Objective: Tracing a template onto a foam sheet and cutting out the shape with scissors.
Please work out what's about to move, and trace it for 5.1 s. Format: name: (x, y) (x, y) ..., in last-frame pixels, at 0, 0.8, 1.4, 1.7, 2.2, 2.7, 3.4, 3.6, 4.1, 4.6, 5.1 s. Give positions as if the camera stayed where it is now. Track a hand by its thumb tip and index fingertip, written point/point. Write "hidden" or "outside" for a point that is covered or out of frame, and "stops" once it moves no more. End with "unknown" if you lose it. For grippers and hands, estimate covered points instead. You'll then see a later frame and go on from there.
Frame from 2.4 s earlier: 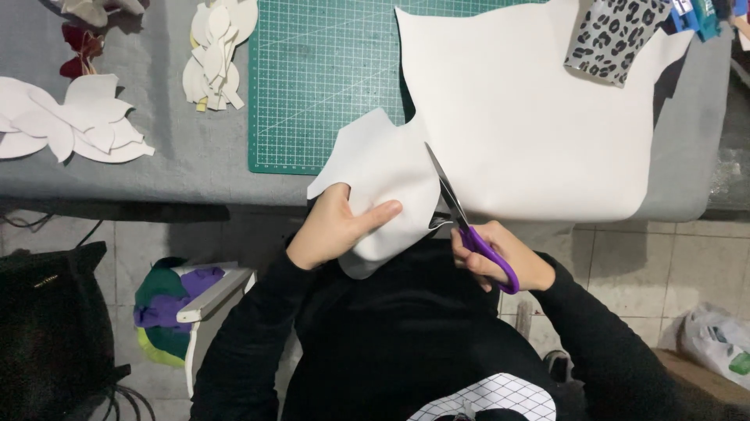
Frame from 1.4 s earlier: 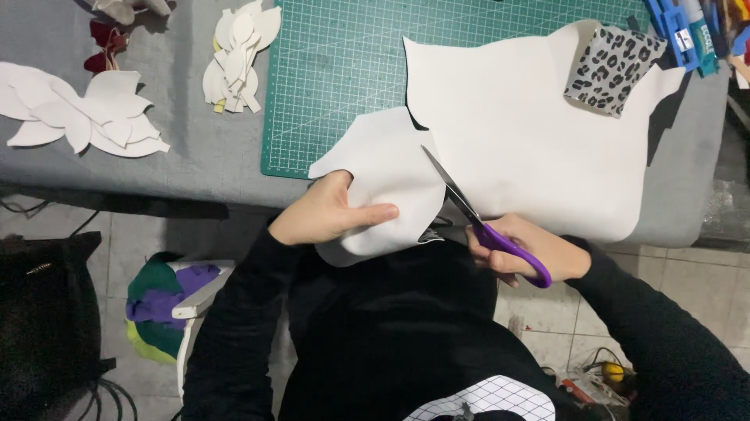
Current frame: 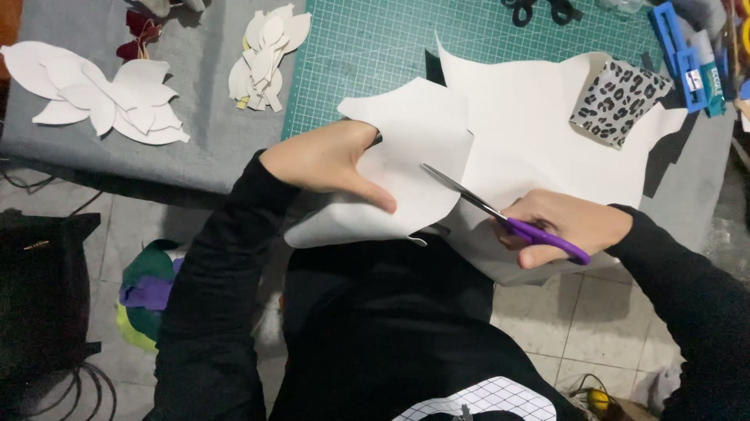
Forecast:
purple-handled scissors: (504, 219) (531, 210) (516, 200) (520, 199) (513, 198) (495, 206) (483, 189) (476, 183) (471, 179) (467, 176) (484, 192)
white sheet with leopard-print reverse: (404, 164) (396, 160) (393, 155) (390, 158) (389, 158) (387, 166) (374, 167) (370, 167) (364, 168) (359, 169) (377, 172)
left hand: (391, 205)/(373, 169) (375, 168)/(425, 81) (376, 162)/(437, 83) (378, 164)/(442, 83) (382, 161)/(457, 82) (382, 161)/(457, 82) (378, 161)/(454, 82) (370, 157)/(446, 81) (361, 158)/(439, 91) (356, 156)/(433, 91) (374, 170)/(411, 84)
right hand: (526, 266)/(535, 244) (560, 273)/(575, 229) (558, 262)/(554, 222) (556, 265)/(557, 220) (552, 266)/(549, 214) (542, 274)/(527, 228) (525, 255)/(523, 203) (519, 250)/(520, 195) (512, 244)/(516, 191) (505, 240)/(518, 189) (518, 251)/(522, 226)

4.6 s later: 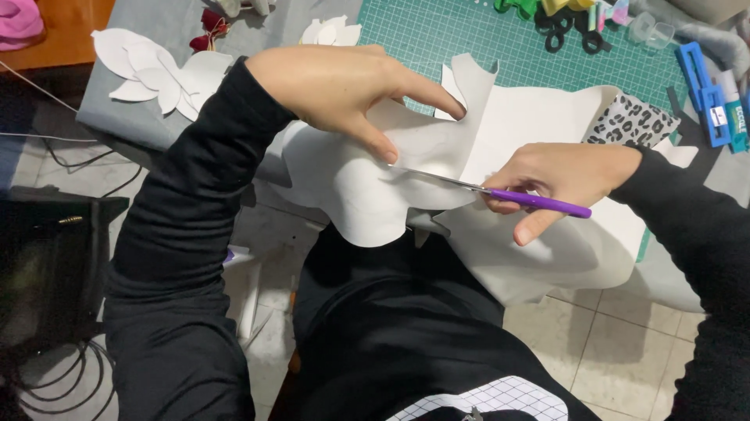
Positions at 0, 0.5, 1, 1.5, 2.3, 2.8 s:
purple-handled scissors: (485, 191) (500, 206) (490, 232) (478, 235) (468, 207) (463, 193)
white sheet with leopard-print reverse: (387, 175) (402, 180) (425, 196) (423, 199) (416, 212) (411, 200)
left hand: (385, 164)/(460, 110) (400, 178)/(439, 102) (431, 187)/(433, 124) (433, 195)/(441, 113) (433, 202)/(451, 112) (427, 191)/(456, 114)
right hand: (519, 252)/(533, 206) (531, 261)/(535, 242) (515, 279)/(506, 269) (486, 285)/(495, 268) (475, 272)/(476, 255) (465, 247)/(462, 241)

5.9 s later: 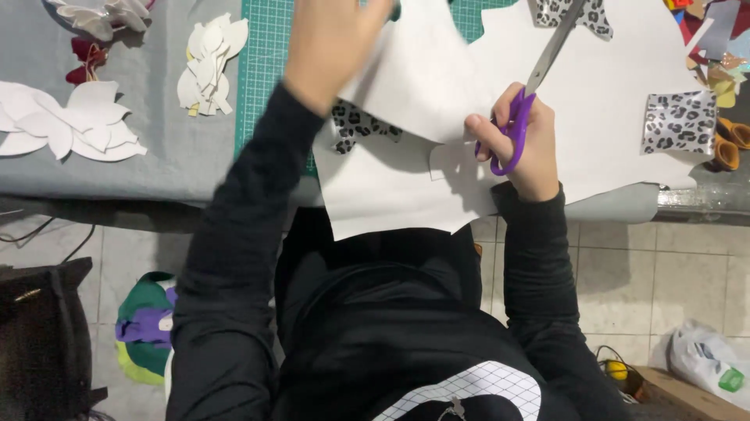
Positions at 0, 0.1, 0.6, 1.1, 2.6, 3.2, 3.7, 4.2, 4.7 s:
purple-handled scissors: (529, 91) (526, 90) (536, 61) (531, 178) (489, 221) (492, 222) (506, 222) stops
white sheet with leopard-print reverse: (424, 76) (444, 70) (439, 83) (451, 95) (472, 80) (472, 80) (488, 85) (492, 91) (494, 90)
left hand: (400, 18)/(385, 19) (424, 109)/(415, 110) (459, 156)/(455, 148) (469, 154)/(455, 130) (496, 177)/(487, 94) (499, 177)/(488, 94) (519, 174)/(501, 102) (519, 174)/(493, 98) (516, 174)/(490, 97)
right hand: (470, 119)/(504, 124) (470, 117)/(503, 122) (482, 93)/(505, 93) (483, 195)/(486, 193) (461, 266)/(465, 242) (462, 264)/(470, 247) (478, 267)/(475, 243) (482, 263)/(471, 235) (485, 264)/(473, 242)

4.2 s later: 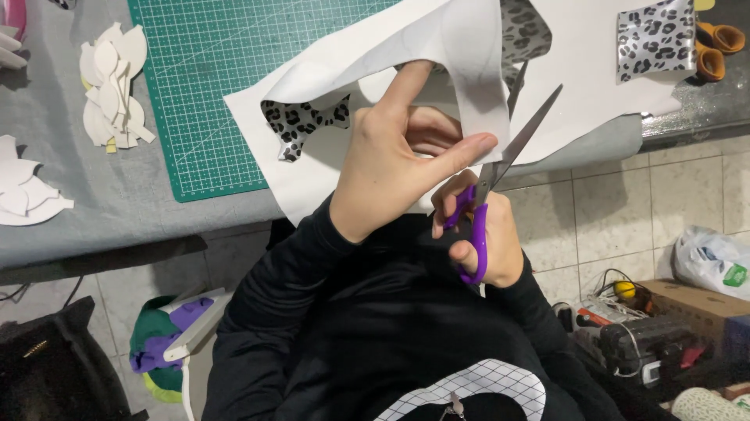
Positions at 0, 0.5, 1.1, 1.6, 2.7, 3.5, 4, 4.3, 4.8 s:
purple-handled scissors: (483, 193) (482, 193) (483, 193) (487, 194) (490, 195) (492, 200) (497, 201) stops
white sheet with leopard-print reverse: (439, 41) (441, 38) (447, 36) (455, 39) (464, 44) (473, 51) (480, 54) (484, 59) (487, 63)
left hand: (487, 142)/(443, 49) (484, 142)/(441, 48) (483, 138)/(440, 51) (485, 142)/(445, 54) (486, 144)/(455, 56) (484, 144)/(465, 66) (484, 145)/(465, 79) stops
right hand: (457, 255)/(450, 213) (462, 254)/(453, 221) (462, 258)/(456, 228) (466, 254)/(460, 222) (472, 255)/(466, 226) (475, 261)/(476, 234) (481, 262)/(484, 235) (482, 262)/(492, 238) (489, 268)/(490, 233)

